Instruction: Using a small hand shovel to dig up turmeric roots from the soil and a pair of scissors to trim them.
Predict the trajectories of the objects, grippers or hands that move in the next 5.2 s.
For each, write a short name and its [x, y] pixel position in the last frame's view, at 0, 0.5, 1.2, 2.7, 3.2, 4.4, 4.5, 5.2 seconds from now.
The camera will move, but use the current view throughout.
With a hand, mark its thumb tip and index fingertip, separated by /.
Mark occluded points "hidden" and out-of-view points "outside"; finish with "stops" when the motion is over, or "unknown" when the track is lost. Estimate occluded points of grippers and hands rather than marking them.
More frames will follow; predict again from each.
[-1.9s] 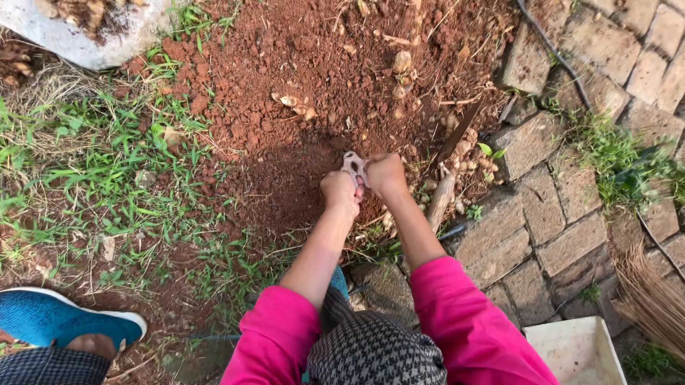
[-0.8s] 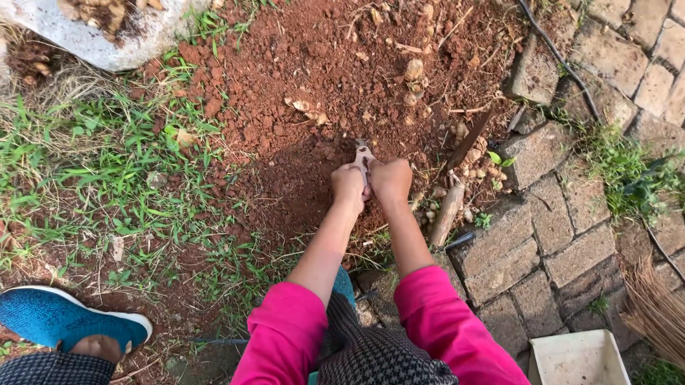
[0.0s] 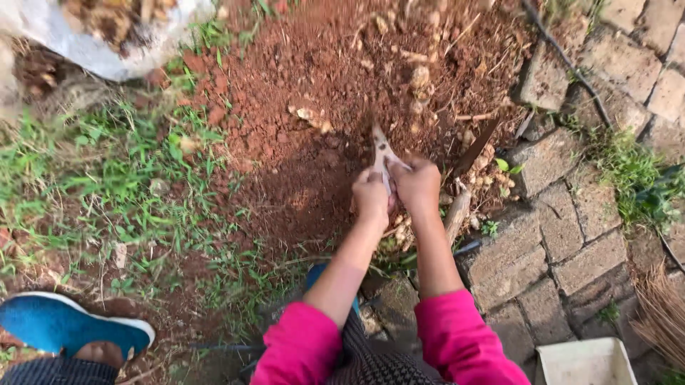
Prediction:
pale pink scissors: [384, 156] [344, 148] [326, 134] [285, 111] [316, 139] [318, 124] [304, 109] [291, 118]
left hand: [377, 170]/[385, 169] [335, 140]/[343, 139] [321, 144]/[331, 144] [282, 129]/[290, 121] [313, 152]/[322, 149] [313, 133]/[325, 135] [295, 127]/[299, 121] [280, 136]/[282, 128]
right hand: [395, 164]/[396, 170] [352, 142]/[354, 138] [338, 131]/[339, 133] [307, 127]/[307, 121] [336, 149]/[332, 147] [335, 131]/[331, 129] [328, 125]/[324, 119] [299, 124]/[296, 121]

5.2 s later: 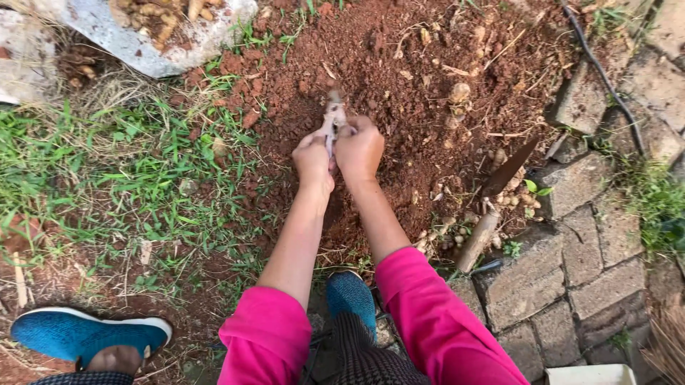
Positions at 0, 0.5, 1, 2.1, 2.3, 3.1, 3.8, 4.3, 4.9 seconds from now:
pale pink scissors: [334, 120] [341, 186] [328, 167] [316, 122] [317, 133] [299, 133] [345, 167] [364, 187] [334, 141]
left hand: [320, 137]/[322, 129] [329, 204]/[336, 199] [316, 177]/[319, 173] [306, 149]/[310, 140] [307, 161]/[316, 155] [296, 171]/[303, 161] [332, 181]/[336, 175] [357, 202]/[365, 199] [327, 171]/[335, 166]
right hand: [343, 128]/[339, 124] [343, 197]/[340, 197] [332, 177]/[332, 180] [325, 146]/[324, 148] [325, 156]/[326, 153] [315, 157]/[317, 151] [349, 177]/[346, 182] [373, 196]/[375, 195] [346, 168]/[343, 162]

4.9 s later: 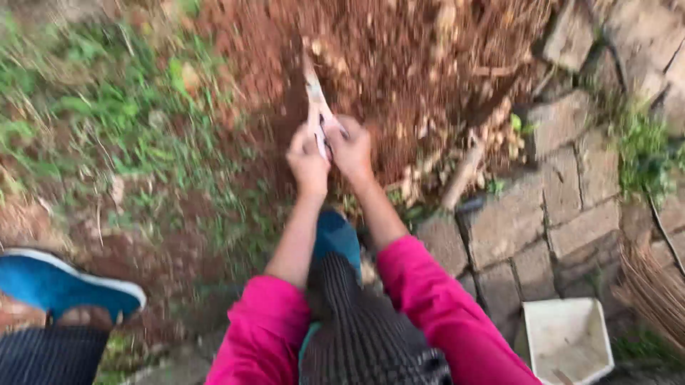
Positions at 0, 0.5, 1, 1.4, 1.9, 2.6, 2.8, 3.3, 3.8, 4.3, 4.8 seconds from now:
pale pink scissors: [317, 104] [358, 138] [264, 134] [345, 135] [341, 157] [361, 146] [362, 138] [368, 145] [357, 101] [406, 60] [377, 139]
left hand: [311, 134]/[318, 130] [351, 154]/[360, 148] [262, 166]/[272, 163] [337, 151]/[344, 146] [330, 176]/[337, 171] [351, 163]/[356, 155] [349, 153]/[354, 149] [359, 149]/[362, 142] [350, 119]/[355, 119] [384, 107]/[383, 92] [366, 155]/[372, 150]
right hand: [329, 131]/[326, 126] [365, 144]/[364, 150] [281, 155]/[284, 145] [357, 146]/[354, 144] [352, 168]/[352, 161] [371, 158]/[367, 157] [372, 151]/[367, 151] [386, 146]/[384, 143] [365, 115]/[363, 114] [404, 104]/[401, 94] [385, 148]/[387, 146]

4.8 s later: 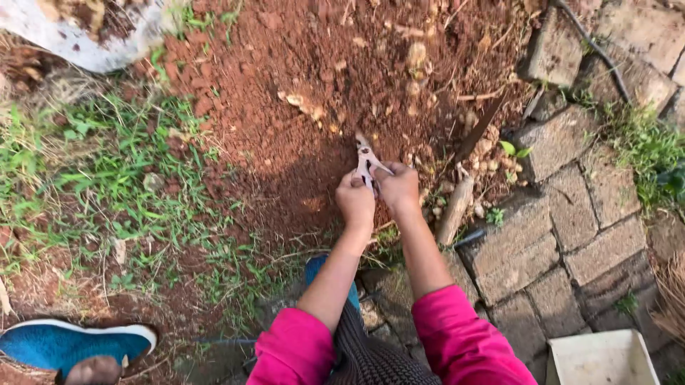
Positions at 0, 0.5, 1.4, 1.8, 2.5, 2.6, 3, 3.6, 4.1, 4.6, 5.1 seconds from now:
pale pink scissors: [366, 159] [369, 159] [361, 134] [392, 162] [386, 131] [396, 130] [371, 160] [431, 65] [309, 183] [310, 177] [268, 202]
wooden-handled hand trowel: [461, 164] [461, 164] [461, 164] [461, 164] [461, 164] [461, 164] [461, 164] [461, 164] [464, 169] [350, 123] [397, 128]
left hand: [356, 177]/[362, 171] [358, 169]/[367, 170] [354, 143]/[359, 137] [382, 182]/[389, 176] [375, 146]/[382, 139] [380, 151]/[383, 142] [358, 167]/[362, 164] [407, 108]/[410, 92] [296, 192]/[298, 179] [299, 187]/[303, 181] [252, 210]/[261, 204]
right hand: [375, 168]/[377, 166] [377, 167]/[377, 161] [377, 137]/[374, 131] [408, 180]/[407, 171] [400, 150]/[397, 145] [409, 145]/[406, 136] [380, 163]/[381, 159] [443, 91]/[435, 86] [455, 223]/[473, 217] [378, 145]/[385, 125] [418, 141]/[427, 125]

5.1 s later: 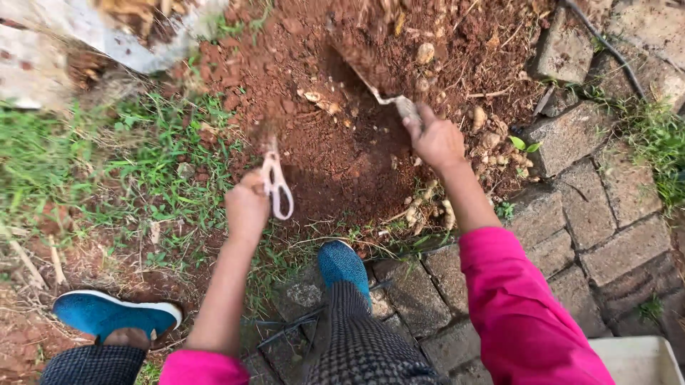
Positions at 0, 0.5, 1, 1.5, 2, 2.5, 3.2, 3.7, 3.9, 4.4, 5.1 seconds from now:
pale pink scissors: [273, 174] [181, 221] [226, 212] [235, 189] [225, 183] [234, 172] [245, 156] [245, 167] [247, 173] [291, 104] [300, 85]
wooden-handled hand trowel: [380, 98] [450, 201] [366, 155] [337, 39] [397, 39] [402, 16] [319, 45] [283, 55] [305, 78] [314, 87] [270, 59]
left hand: [258, 181]/[267, 177] [154, 240]/[155, 229] [210, 226]/[215, 225] [219, 199]/[222, 194] [216, 195]/[219, 189] [223, 181]/[226, 175] [234, 178]/[236, 167] [234, 178]/[236, 169] [233, 185]/[234, 175] [279, 125]/[277, 115] [295, 105]/[293, 102]
right hand: [405, 117]/[415, 103] [441, 228]/[439, 214] [371, 178]/[387, 158] [356, 76]/[369, 73] [406, 95]/[406, 89] [405, 66]/[402, 62] [360, 107]/[378, 92] [355, 122]/[348, 95] [382, 142]/[374, 115] [369, 172]/[381, 138] [375, 157]/[352, 121]

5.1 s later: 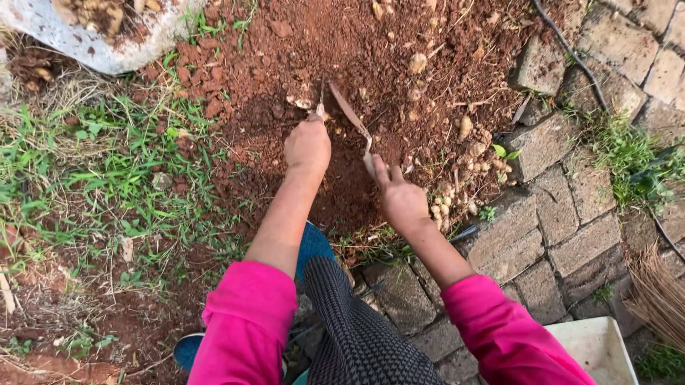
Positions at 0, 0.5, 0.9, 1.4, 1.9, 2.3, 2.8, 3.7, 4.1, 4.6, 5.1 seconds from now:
pale pink scissors: [320, 110] [306, 169] [356, 192] [353, 162] [356, 179] [369, 180] [364, 164] [356, 168] [339, 127] [333, 181] [333, 167]
wooden-handled hand trowel: [364, 135] [400, 158] [443, 182] stops
left hand: [316, 132]/[311, 127] [287, 188]/[290, 173] [339, 197]/[346, 199] [348, 169]/[354, 171] [346, 175]/[351, 187] [361, 190]/[369, 193] [355, 171]/[363, 176] [347, 181]/[358, 184] [335, 142]/[345, 146] [325, 195]/[335, 195] [323, 180]/[333, 178]
right hand: [402, 190]/[379, 154] [424, 217]/[413, 184] [363, 211]/[360, 206] [370, 155]/[361, 163] [357, 169]/[358, 188] [374, 178]/[373, 198] [367, 160]/[370, 182] [359, 167]/[364, 184] [345, 130]/[350, 153] [335, 181]/[342, 197] [335, 166]/[341, 182]

